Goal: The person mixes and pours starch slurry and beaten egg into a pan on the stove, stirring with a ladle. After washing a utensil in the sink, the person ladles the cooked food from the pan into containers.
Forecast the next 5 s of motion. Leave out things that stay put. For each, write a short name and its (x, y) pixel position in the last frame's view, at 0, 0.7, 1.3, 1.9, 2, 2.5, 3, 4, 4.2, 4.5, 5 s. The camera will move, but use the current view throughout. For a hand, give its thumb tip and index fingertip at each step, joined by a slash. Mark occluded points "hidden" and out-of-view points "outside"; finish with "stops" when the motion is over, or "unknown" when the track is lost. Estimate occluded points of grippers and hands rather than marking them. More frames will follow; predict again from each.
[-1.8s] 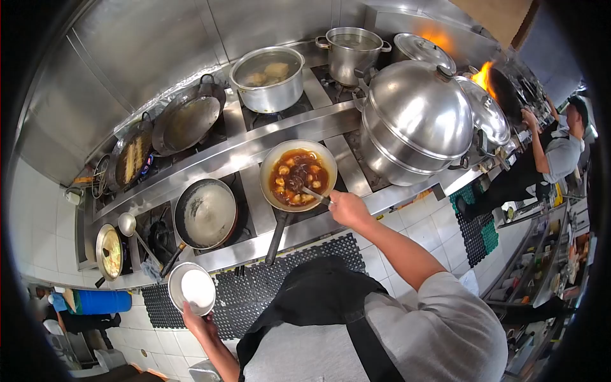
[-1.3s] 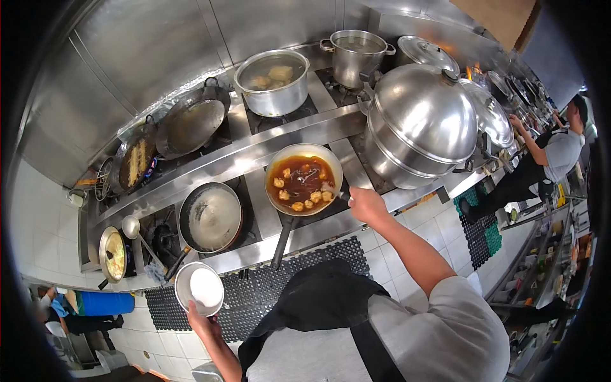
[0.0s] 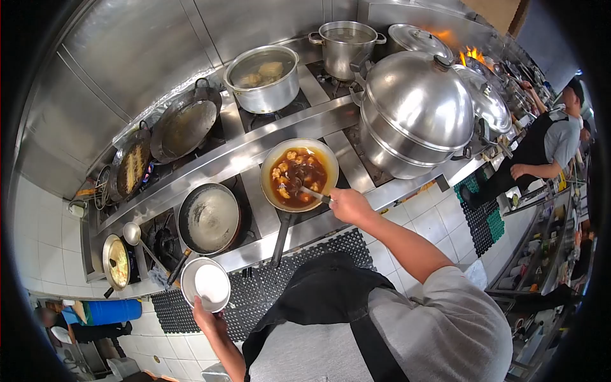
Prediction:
steel bowl of white starch slurry: (205, 285) (210, 285) (198, 296) (209, 269) (216, 248) (260, 169) (271, 157) (250, 163) (240, 172) (219, 210) (204, 284)
long slotted steel spoon: (316, 195) (316, 191) (341, 171) (320, 184) (314, 194) (324, 187) (320, 195) (332, 186) (325, 199) (319, 196) (332, 186)
left hand: (193, 296)/(201, 293) (197, 297)/(204, 294) (188, 307)/(194, 305) (196, 280)/(201, 278) (202, 260)/(205, 256) (239, 176)/(235, 176) (255, 159)/(241, 157) (235, 174)/(243, 176) (226, 182)/(234, 184) (202, 221)/(211, 220) (193, 297)/(201, 294)
right hand: (336, 203)/(338, 199) (334, 200)/(334, 195) (369, 182)/(369, 180) (337, 197)/(340, 192) (330, 204)/(334, 201) (342, 198)/(341, 193) (339, 205)/(338, 202) (344, 196)/(345, 192) (344, 205)/(344, 201) (339, 202)/(342, 200) (346, 196)/(348, 193)

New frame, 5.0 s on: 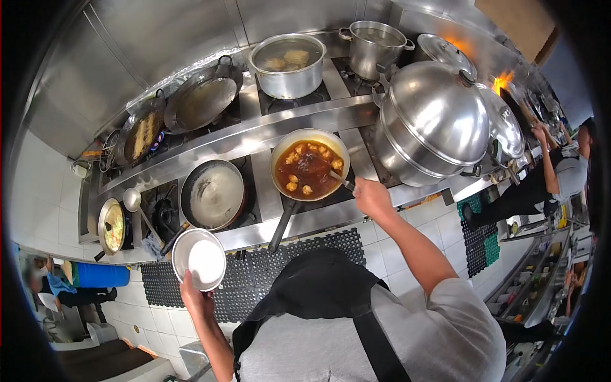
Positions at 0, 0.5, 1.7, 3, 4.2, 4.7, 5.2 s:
steel bowl of white starch slurry: (199, 259) (207, 264) (215, 262) (218, 269) (217, 270) (219, 242) (257, 160)
long slotted steel spoon: (342, 180) (319, 181) (317, 185) (331, 187) (329, 174) (343, 171) (342, 178)
left hand: (185, 270)/(193, 268) (191, 274)/(201, 273) (199, 272)/(209, 273) (202, 277)/(207, 272) (201, 278)/(206, 274) (198, 249)/(200, 243) (239, 162)/(234, 158)
right hand: (354, 193)/(357, 190) (339, 195)/(342, 193) (334, 195)/(337, 192) (358, 201)/(361, 196) (353, 200)/(358, 197) (357, 185)/(359, 180) (353, 191)/(357, 188)

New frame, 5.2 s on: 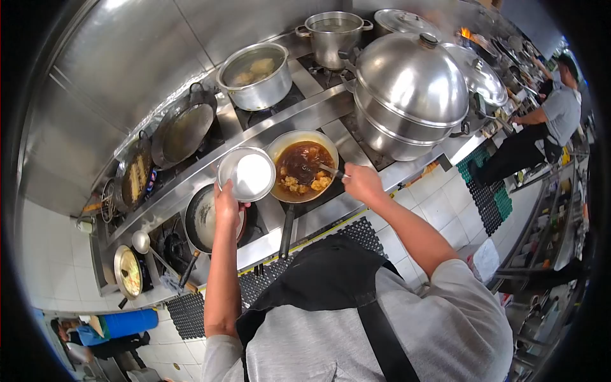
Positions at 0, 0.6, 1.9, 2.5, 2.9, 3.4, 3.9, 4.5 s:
steel bowl of white starch slurry: (246, 175) (266, 147) (212, 265) (217, 282) (221, 282) (229, 281) (229, 283) (233, 284)
long slotted steel spoon: (332, 171) (323, 182) (324, 170) (325, 181) (324, 172) (307, 183) (326, 175) (305, 183)
left hand: (229, 181)/(224, 178) (250, 150)/(240, 144) (198, 275)/(209, 272) (204, 294)/(214, 290) (207, 294)/(217, 291) (213, 292)/(225, 290) (214, 294)/(223, 291) (219, 294)/(227, 291)
right hand: (346, 180)/(349, 177) (337, 193)/(338, 191) (341, 182)/(345, 178) (342, 188)/(345, 184) (344, 186)/(348, 182) (330, 193)/(335, 189) (348, 183)/(352, 180) (336, 190)/(334, 183)

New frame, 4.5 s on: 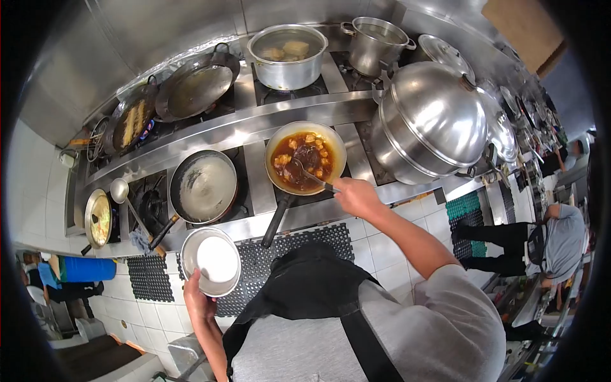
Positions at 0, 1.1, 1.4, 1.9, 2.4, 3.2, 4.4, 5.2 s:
steel bowl of white starch slurry: (211, 262) (214, 268) (218, 257) (235, 251) (359, 319) (379, 380) outside outside
long slotted steel spoon: (318, 180) (332, 182) (321, 153) (321, 182) (316, 196) stops
left hand: (194, 270)/(202, 267) (198, 275)/(210, 275) (199, 262)/(207, 262) (211, 246)/(218, 241) (354, 305)/(356, 293) (389, 372)/(386, 368) outside/(375, 380) outside
right hand: (340, 194)/(340, 186) (349, 187)/(353, 183) (355, 169)/(352, 162) (328, 202)/(337, 193) (330, 338)/(337, 330) outside outside outside

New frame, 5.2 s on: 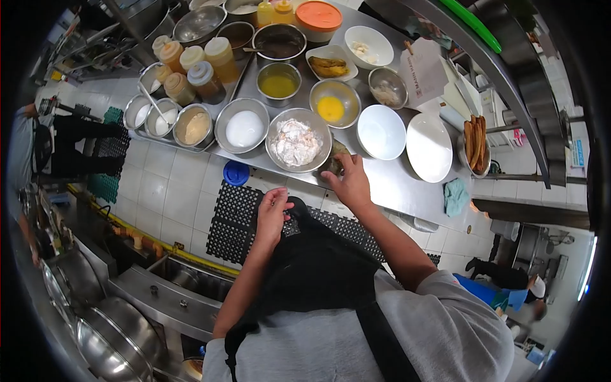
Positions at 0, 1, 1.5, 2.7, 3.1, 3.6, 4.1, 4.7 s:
long slotted steel spoon: (211, 361) (211, 361) (211, 361) (211, 361) (210, 367) (204, 367) (181, 375) (176, 372)
steel bowl for beaten egg: (335, 104) (335, 104) (332, 104) (225, 349) outside outside outside outside
left hand: (284, 191)/(286, 191) (408, 243)/(413, 207) (410, 235)/(412, 221) (242, 366)/(245, 366) outside outside outside outside
right hand: (325, 176)/(338, 158) (391, 43)/(386, 48) (353, 92)/(351, 87) (192, 347)/(191, 338) (212, 367)/(206, 361) (202, 367)/(199, 363) (169, 368)/(167, 366) (164, 363)/(162, 363)

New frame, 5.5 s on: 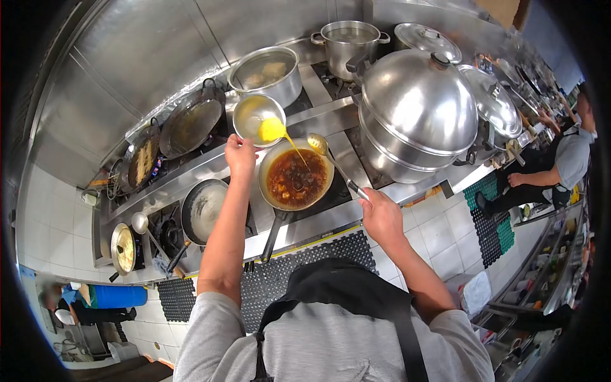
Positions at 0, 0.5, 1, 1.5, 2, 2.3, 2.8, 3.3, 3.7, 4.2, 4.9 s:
long slotted steel spoon: (340, 170) (328, 174) (341, 165) (333, 169) (338, 166) (337, 167) (333, 159) (320, 182) (255, 209) (126, 334) (86, 314)
steel bowl for beaten egg: (260, 120) (237, 138) (268, 123) (245, 132) (251, 118) (241, 123) (256, 129) (262, 170) (182, 199) (149, 321) (143, 369)
left hand: (250, 138)/(245, 142) (226, 155)/(223, 160) (257, 141)/(252, 145) (232, 148)/(230, 155) (241, 138)/(237, 145) (229, 144)/(227, 149) (240, 158)/(234, 165) (260, 187)/(265, 186) (189, 223)/(191, 227) (157, 336)/(157, 333) (148, 374)/(150, 373)
right hand: (364, 200)/(367, 191) (357, 201)/(360, 191) (366, 195)/(369, 185) (357, 196)/(360, 187) (360, 194)/(363, 184) (359, 195)/(362, 185) (358, 192)/(360, 181) (348, 206)/(350, 200) (324, 232)/(309, 230) (151, 326)/(154, 330) (104, 316)/(109, 318)

